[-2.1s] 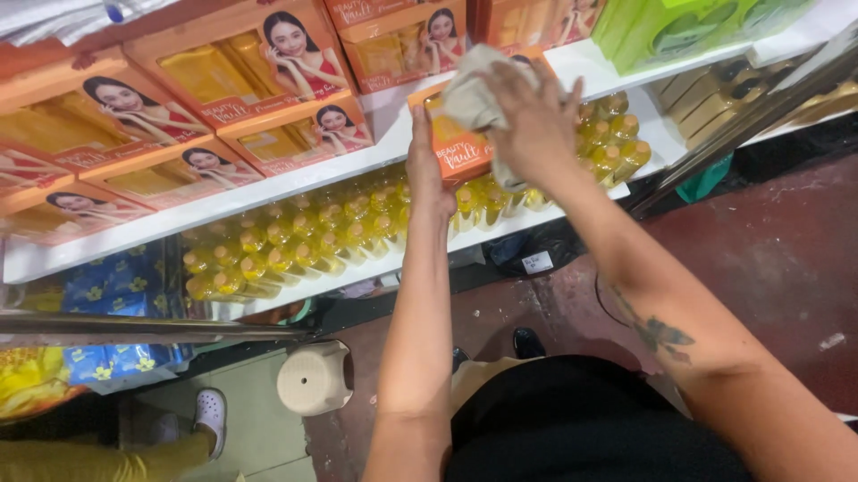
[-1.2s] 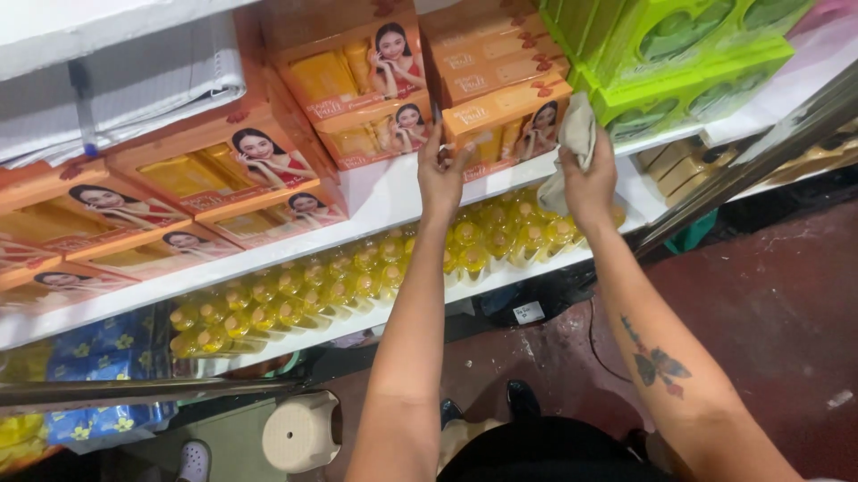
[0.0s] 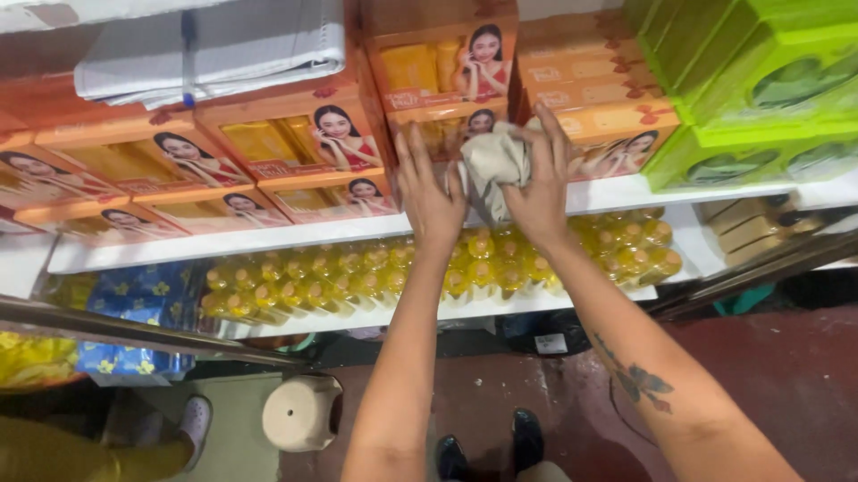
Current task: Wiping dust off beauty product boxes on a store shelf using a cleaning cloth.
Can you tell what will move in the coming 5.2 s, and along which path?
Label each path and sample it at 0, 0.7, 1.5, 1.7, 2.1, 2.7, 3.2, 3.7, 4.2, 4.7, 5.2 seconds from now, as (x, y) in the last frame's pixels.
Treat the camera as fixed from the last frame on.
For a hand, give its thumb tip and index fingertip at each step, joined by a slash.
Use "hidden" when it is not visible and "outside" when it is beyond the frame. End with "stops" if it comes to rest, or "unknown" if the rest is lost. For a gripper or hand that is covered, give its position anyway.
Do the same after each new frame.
beige cleaning cloth: (493, 163) (484, 107) (492, 103) (497, 109) (539, 111) (637, 237) (481, 292) (489, 283) (638, 250) (628, 296) (496, 270)
orange Beauty Vault box: (442, 64) (442, 64) (461, 48) (461, 51) (492, 58) (525, 235) (537, 273) (536, 283) (541, 274) (524, 250) (547, 263)
left hand: (451, 167)/(408, 126) (446, 119)/(394, 64) (453, 113)/(399, 65) (457, 116)/(401, 67) (471, 131)/(411, 103) (472, 228)/(484, 222) (462, 278)/(473, 265) (468, 278)/(473, 273) (463, 268)/(492, 268) (457, 255)/(485, 248) (469, 263)/(482, 254)
right hand: (503, 174)/(515, 131) (497, 103)/(544, 50) (507, 83)/(536, 59) (509, 84)/(537, 57) (551, 76)/(571, 23) (669, 192)/(657, 174) (473, 329)/(470, 278) (499, 317)/(503, 271) (645, 243)/(612, 236) (665, 274)/(626, 257) (506, 306)/(506, 268)

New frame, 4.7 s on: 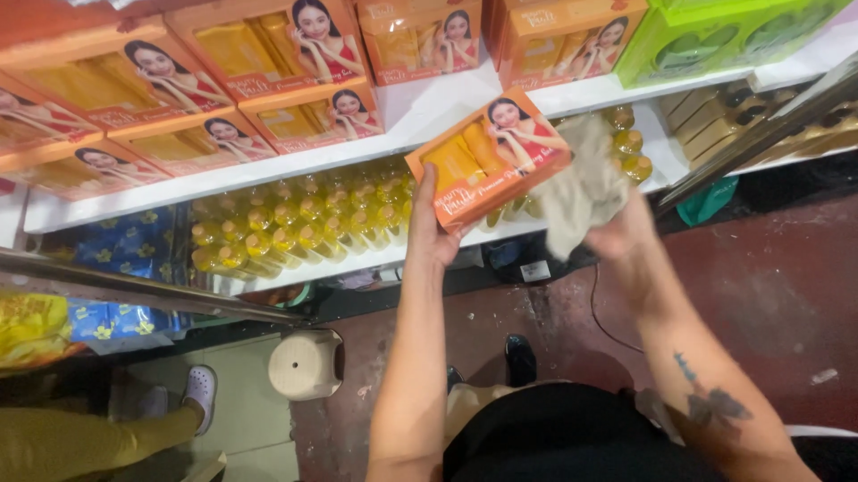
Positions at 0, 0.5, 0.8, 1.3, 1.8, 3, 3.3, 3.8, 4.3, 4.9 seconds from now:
beige cleaning cloth: (583, 187) (466, 172) (593, 161) (653, 89) (656, 77) (663, 47) (526, 64) outside outside outside
orange Beauty Vault box: (489, 158) (513, 172) (509, 159) (585, 79) (595, 66) (619, 46) stops
left hand: (429, 166)/(455, 163) (442, 179)/(454, 174) (444, 157)/(450, 158) (551, 105)/(509, 63) (565, 85)/(510, 53) (520, 97)/(480, 49) (467, 75)/(430, 32) (435, 1)/outside outside outside
right hand: (612, 161)/(579, 153) (478, 204)/(474, 169) (586, 139)/(580, 126) (628, 103)/(666, 68) (625, 93)/(675, 66) (665, 55)/(697, 33) (526, 78)/(543, 35) outside outside outside

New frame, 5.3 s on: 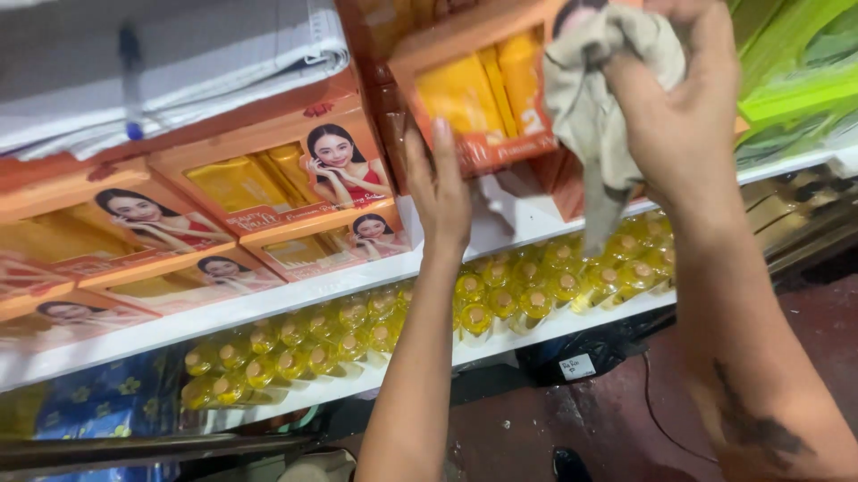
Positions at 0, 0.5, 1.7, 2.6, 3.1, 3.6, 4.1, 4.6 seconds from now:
beige cleaning cloth: (601, 100) (739, 278) (600, 335) (605, 297) (538, 333) (620, 309) (583, 299) (521, 354)
orange Beauty Vault box: (509, 83) (640, 306) (649, 341) (586, 364) (595, 349) (574, 368) (562, 364) (587, 349)
left hand: (442, 126)/(424, 112) (509, 273)/(511, 259) (527, 334)/(528, 315) (514, 329)/(512, 316) (497, 323)/(508, 308) (490, 331)/(501, 324) (486, 326)/(490, 316) (486, 331)/(496, 318)
right hand: (619, 53)/(644, 18) (774, 216)/(765, 187) (571, 401)/(562, 349) (619, 327)/(608, 294) (542, 377)/(531, 341) (621, 328)/(614, 293) (589, 327)/(582, 294) (535, 394)/(519, 360)

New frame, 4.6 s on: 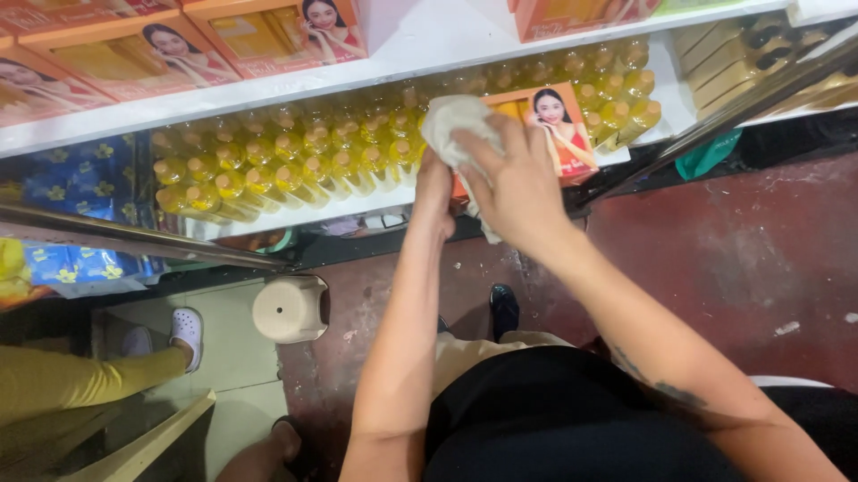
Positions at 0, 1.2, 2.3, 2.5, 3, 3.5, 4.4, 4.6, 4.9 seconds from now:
beige cleaning cloth: (460, 131) (613, 86) outside outside outside outside outside outside (483, 11)
orange Beauty Vault box: (523, 141) (490, 107) outside outside outside outside outside outside hidden
left hand: (438, 136)/(453, 134) (413, 99)/(439, 98) outside outside outside outside outside outside (425, 19)/outside
right hand: (466, 171)/(457, 136) (629, 66)/(630, 41) outside outside outside outside outside outside outside

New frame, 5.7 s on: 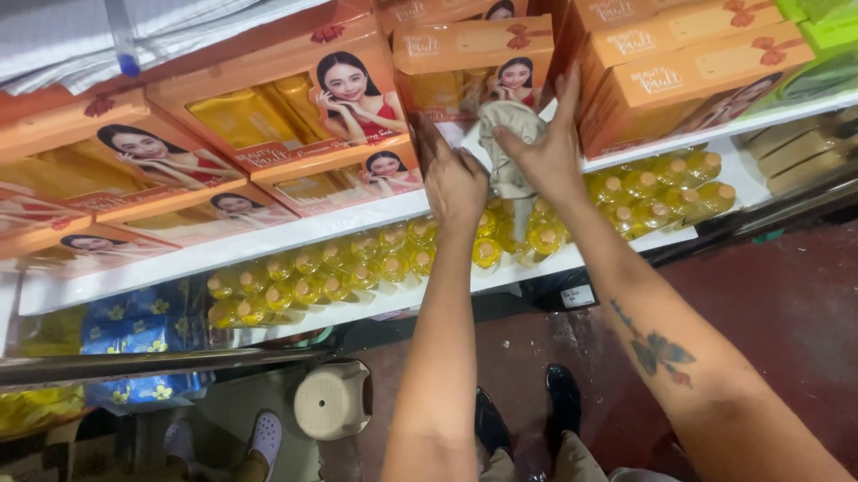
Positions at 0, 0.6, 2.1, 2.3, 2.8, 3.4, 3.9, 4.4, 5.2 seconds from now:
beige cleaning cloth: (509, 150) (513, 175) (528, 304) (562, 278) (586, 281) (539, 310) (615, 269) (573, 269) (643, 319)
orange Beauty Vault box: (473, 74) (476, 92) (559, 275) (535, 284) (549, 283) (560, 285) (525, 284) (542, 283) (551, 251)
left hand: (463, 152)/(417, 117) (460, 150)/(421, 115) (478, 286)/(492, 273) (473, 279)/(484, 269) (482, 276)/(494, 265) (481, 277)/(496, 267) (450, 280)/(465, 266) (474, 275)/(487, 263) (469, 265)/(499, 253)
right hand: (499, 129)/(571, 62) (497, 154)/(578, 67) (506, 370)/(504, 319) (557, 323)/(557, 284) (541, 325)/(554, 275) (544, 354)/(537, 285) (613, 262)/(611, 219) (590, 290)/(572, 247) (657, 277)/(618, 274)

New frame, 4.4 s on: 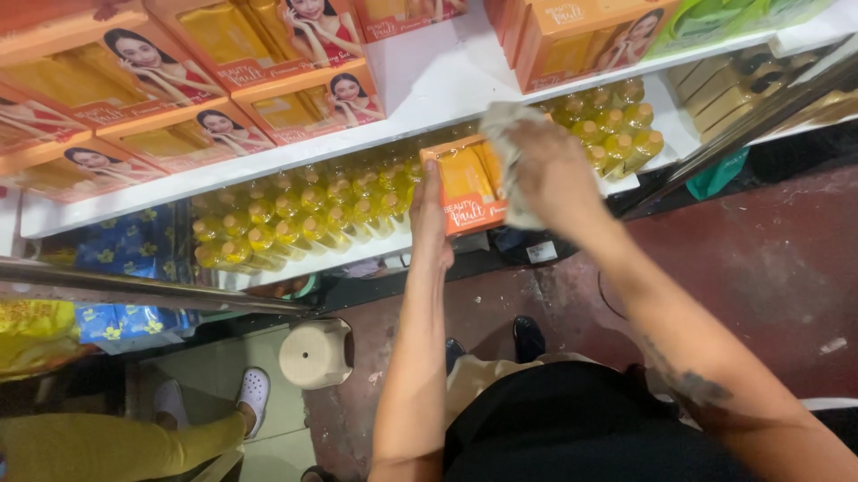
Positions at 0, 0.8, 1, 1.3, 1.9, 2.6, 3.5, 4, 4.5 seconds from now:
beige cleaning cloth: (509, 150) (574, 201) (625, 138) (454, 150) (485, 121) (666, 12) hidden hidden hidden
orange Beauty Vault box: (489, 177) (495, 143) (478, 147) (517, 147) (511, 141) outside outside outside outside
left hand: (429, 167)/(444, 166) (424, 156)/(453, 153) (414, 151)/(430, 154) (438, 158)/(444, 155) (442, 142)/(453, 139) (487, 28)/(472, 18) outside outside outside
right hand: (525, 169)/(508, 129) (584, 162)/(554, 164) (639, 111)/(610, 99) (471, 194)/(447, 154) (512, 165)/(486, 127) outside unknown

